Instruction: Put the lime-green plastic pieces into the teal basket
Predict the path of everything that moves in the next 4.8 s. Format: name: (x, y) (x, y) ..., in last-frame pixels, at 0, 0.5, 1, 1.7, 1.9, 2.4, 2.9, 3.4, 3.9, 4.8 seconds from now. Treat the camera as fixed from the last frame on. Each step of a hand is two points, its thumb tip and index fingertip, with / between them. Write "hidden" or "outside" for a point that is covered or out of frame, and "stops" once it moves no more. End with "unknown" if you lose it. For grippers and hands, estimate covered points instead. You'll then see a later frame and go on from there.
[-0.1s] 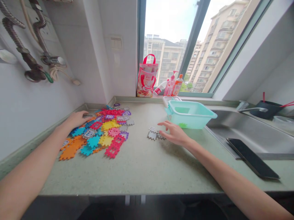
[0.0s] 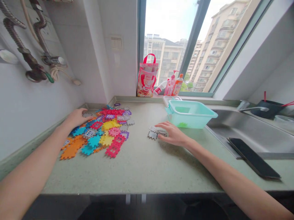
solid grey toothed tile: (87, 114) (125, 119) (148, 137) (148, 139) (148, 139) (148, 139) (148, 139) (144, 140) (134, 134) (142, 134)
grey lattice tile: (153, 135) (153, 135) (153, 135) (161, 137) (162, 138) (162, 138) (162, 138) hidden hidden hidden
dark grey toothed tile: (162, 134) (162, 129) (162, 125) (161, 133) (162, 132) (162, 133) (163, 133) hidden hidden hidden
grey lattice tile: (90, 133) (90, 133) (90, 133) (90, 133) (89, 132) (87, 129) (145, 136) hidden hidden (151, 139)
left hand: (93, 117)/(87, 111) (126, 118)/(127, 119) (148, 131)/(148, 130) (153, 139)/(154, 131) (119, 120)/(115, 121) (97, 131)/(92, 129) (139, 135)/(138, 128) (110, 136)/(105, 120) (93, 111)/(93, 111) (94, 118)/(99, 113)
right hand: (158, 135)/(154, 128) (158, 129)/(154, 126) (163, 125)/(160, 122) (162, 132)/(159, 132) (161, 133)/(159, 133) (160, 135)/(157, 133) (160, 134)/(156, 132) (140, 143)/(134, 134) (139, 148)/(132, 142) (151, 145)/(146, 136)

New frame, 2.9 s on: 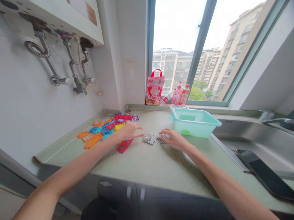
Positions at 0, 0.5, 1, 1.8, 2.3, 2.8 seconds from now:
solid grey toothed tile: (151, 141) (147, 141) (139, 136) (146, 137) stops
grey lattice tile: (148, 137) hidden hidden (153, 141) stops
left hand: (143, 136)/(142, 131) (120, 135)/(117, 122) (109, 115)/(109, 114) (109, 120)/(114, 117) (121, 125)/(125, 124) (141, 128)/(144, 128)
right hand: (161, 137)/(159, 135) (143, 143)/(138, 134) (141, 147)/(136, 142) (152, 146)/(150, 138) stops

